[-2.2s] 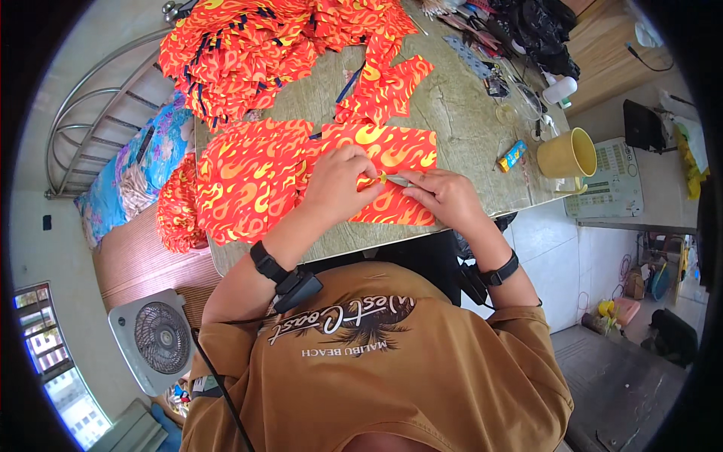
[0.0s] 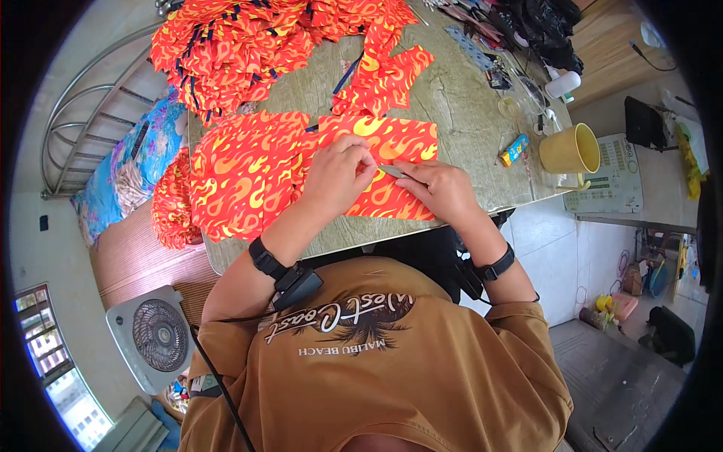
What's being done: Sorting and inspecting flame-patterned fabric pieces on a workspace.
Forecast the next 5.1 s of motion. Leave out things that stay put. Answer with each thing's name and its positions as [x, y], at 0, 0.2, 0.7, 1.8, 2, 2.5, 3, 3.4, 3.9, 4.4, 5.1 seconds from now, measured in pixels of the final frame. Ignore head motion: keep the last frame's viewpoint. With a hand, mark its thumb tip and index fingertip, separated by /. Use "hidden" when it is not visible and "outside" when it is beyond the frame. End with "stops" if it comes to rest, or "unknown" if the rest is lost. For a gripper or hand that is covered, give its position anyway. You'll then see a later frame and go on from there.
thread snips: [399, 173] [399, 174] [410, 168] [414, 173] [413, 174] [417, 173] [419, 172] [417, 175] [486, 211] hidden hidden
flame-patterned fabric piece: [381, 164] [381, 165] [376, 168] [371, 166] [371, 169] [300, 162] [251, 175] [249, 174] [230, 167] stops
left hand: [371, 167]/[364, 164] [370, 166]/[363, 163] [340, 142]/[336, 140] [337, 124]/[332, 126] [350, 134]/[335, 130] [286, 127]/[284, 121] [203, 155]/[194, 152] [203, 152]/[191, 145] [323, 129]/[321, 119] [333, 130]/[329, 119] [336, 122]/[333, 111]
right hand: [399, 184]/[397, 165] [399, 184]/[397, 167] [410, 180]/[408, 157] [411, 185]/[410, 159] [409, 185]/[409, 158] [415, 185]/[414, 159] [416, 183]/[416, 157] [412, 185]/[412, 160] [453, 240]/[456, 194] [610, 415]/[632, 436] [591, 401]/[626, 433]

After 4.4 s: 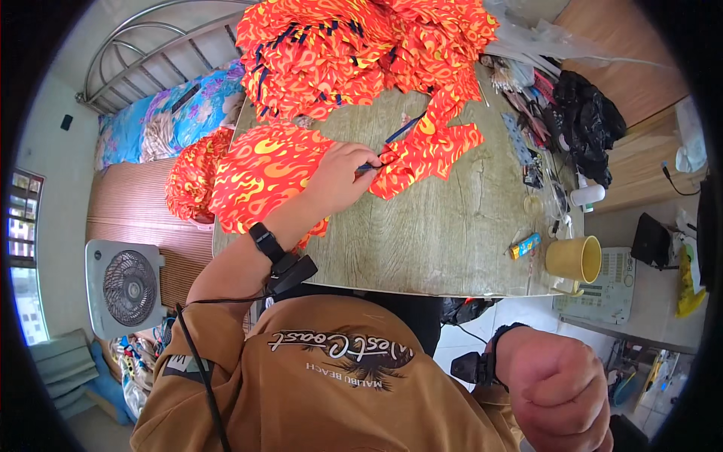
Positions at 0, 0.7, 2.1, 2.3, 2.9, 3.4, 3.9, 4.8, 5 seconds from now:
thread snips: hidden hidden hidden [523, 263] [453, 227] [488, 222] [522, 217] [452, 236] [441, 235]
flame-patterned fabric piece: [445, 104] [445, 104] [445, 104] [445, 119] [446, 161] [448, 180] [465, 199] [419, 229] [422, 233]
left hand: [372, 175]/[373, 164] [379, 169]/[379, 157] [401, 149]/[398, 134] [403, 144]/[400, 133] [423, 139]/[421, 142] [405, 139]/[398, 140] [406, 149]/[394, 146] [395, 220]/[394, 205] [412, 218]/[410, 206]
right hand: outside outside [548, 386]/[542, 376] [496, 254]/[494, 253] [430, 217]/[437, 198] [469, 206]/[471, 194] [503, 202]/[501, 200] [442, 242]/[452, 223] [436, 246]/[445, 222]

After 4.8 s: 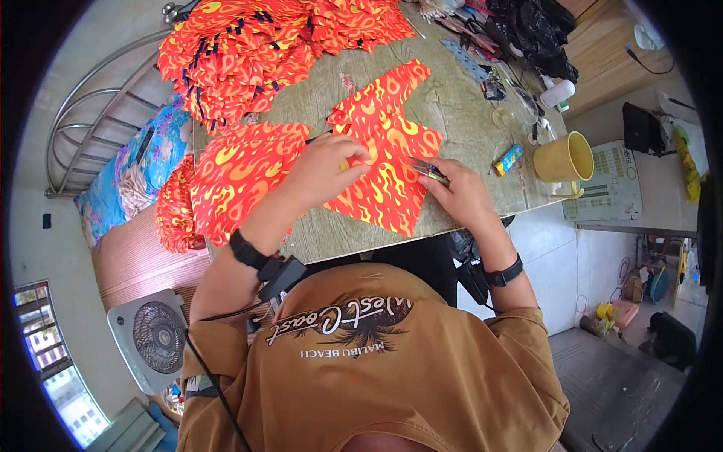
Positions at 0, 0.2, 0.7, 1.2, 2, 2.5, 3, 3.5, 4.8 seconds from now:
thread snips: [429, 172] [419, 175] [420, 174] [403, 176] [424, 166] [420, 169] [420, 170] [422, 169] [427, 157]
flame-patterned fabric piece: [386, 175] [392, 178] [389, 176] [388, 179] [377, 174] [377, 172] [318, 168] [257, 179] [221, 179]
flame-patterned fabric piece: [359, 108] [359, 108] [359, 108] [359, 108] [359, 108] [359, 108] [359, 108] [359, 108] [352, 125]
left hand: [366, 175]/[360, 163] [384, 168]/[377, 158] [376, 161]/[368, 157] [376, 163]/[370, 160] [332, 142]/[328, 138] [345, 134]/[339, 130] [277, 132]/[284, 130] [201, 169]/[202, 166] [340, 120]/[335, 116]
right hand: [420, 181]/[425, 160] [416, 187]/[418, 161] [414, 185]/[413, 162] [401, 186]/[401, 166] [415, 176]/[418, 154] [413, 178]/[415, 157] [415, 181]/[414, 156] [416, 180]/[416, 155] [410, 170]/[416, 141]

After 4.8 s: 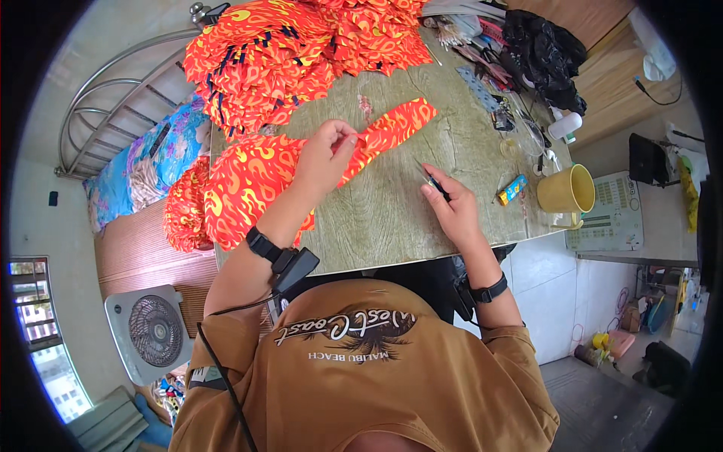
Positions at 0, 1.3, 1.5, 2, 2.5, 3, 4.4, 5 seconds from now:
thread snips: [435, 183] [463, 114] [440, 132] [420, 144] [458, 132] [438, 159] [383, 194] [403, 185]
flame-patterned fabric piece: [367, 147] [322, 176] [316, 177] [321, 173] [362, 126] [358, 191] stops
left hand: [355, 140]/[351, 136] [321, 140]/[322, 140] [327, 141]/[328, 143] [335, 151]/[333, 147] [334, 119]/[332, 109] [337, 151]/[333, 142] [363, 178]/[358, 173] [350, 154]/[347, 150]
right hand: [418, 194]/[426, 167] [437, 102]/[439, 97] [420, 124]/[422, 115] [393, 149]/[399, 138] [432, 128]/[432, 124] [423, 161]/[429, 154] [380, 204]/[384, 186] [398, 195]/[403, 178]

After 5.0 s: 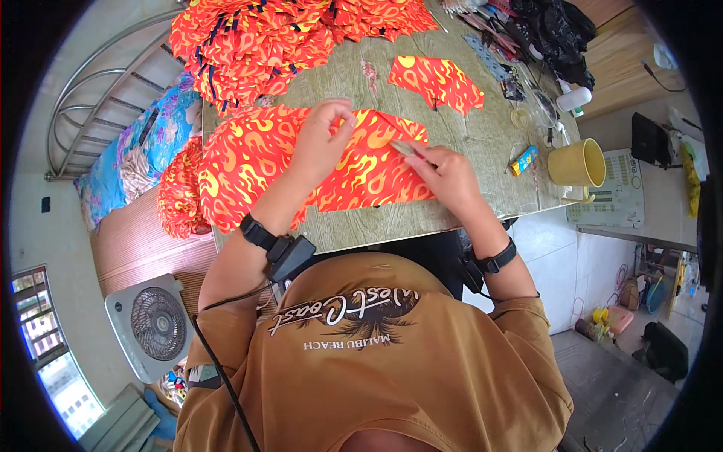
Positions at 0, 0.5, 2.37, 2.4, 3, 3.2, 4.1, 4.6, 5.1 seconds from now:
thread snips: [411, 154] [435, 158] [455, 135] [460, 130] [451, 110] [461, 116] [422, 131] [454, 109] [424, 198]
flame-patterned fabric piece: [367, 164] [381, 166] [258, 168] [261, 167] [254, 162] stops
flame-patterned fabric piece: [436, 82] [436, 82] [436, 82] [436, 82] [437, 76] [439, 93] [409, 157] [416, 92] [383, 152]
left hand: [354, 123]/[350, 119] [378, 117]/[378, 105] [292, 149]/[284, 122] [293, 149]/[284, 122] [292, 149]/[285, 121] [308, 150]/[294, 119] [382, 141]/[388, 123] [359, 89]/[374, 63] [335, 193]/[341, 180]
right hand: [407, 165]/[411, 146] [428, 165]/[433, 146] [442, 140]/[449, 121] [446, 136]/[452, 117] [450, 118]/[452, 98] [457, 120]/[453, 96] [412, 140]/[410, 118] [443, 120]/[447, 108] [420, 205]/[415, 190]

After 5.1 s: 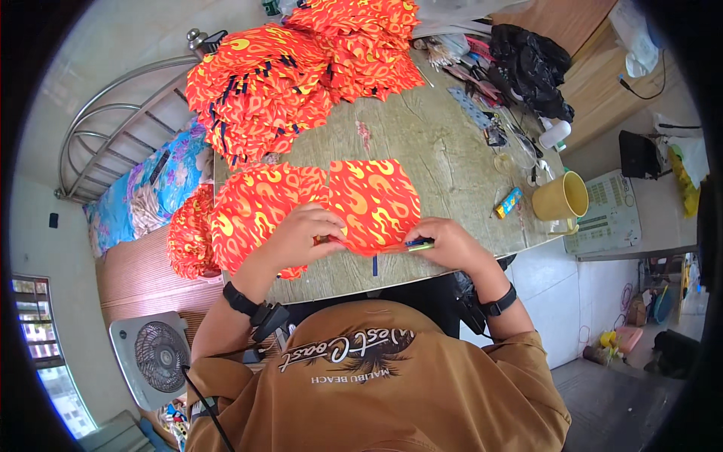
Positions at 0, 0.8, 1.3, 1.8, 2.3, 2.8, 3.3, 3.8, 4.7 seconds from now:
thread snips: [416, 244] [396, 213] [394, 211] [394, 214] [392, 212] [394, 212] [390, 210] [399, 205] [434, 214]
left hand: [335, 242]/[340, 230] [362, 205]/[363, 199] [362, 205]/[363, 198] [365, 207]/[366, 198] [362, 213]/[365, 198] [363, 212]/[365, 197] [363, 211]/[365, 196] [363, 211]/[364, 195] [347, 178]/[336, 169]
right hand: [412, 251]/[407, 238] [393, 222]/[396, 205] [392, 220]/[394, 206] [392, 222]/[393, 207] [391, 222]/[391, 205] [392, 220]/[392, 204] [391, 220]/[392, 205] [396, 214]/[398, 200] [426, 222]/[428, 200]

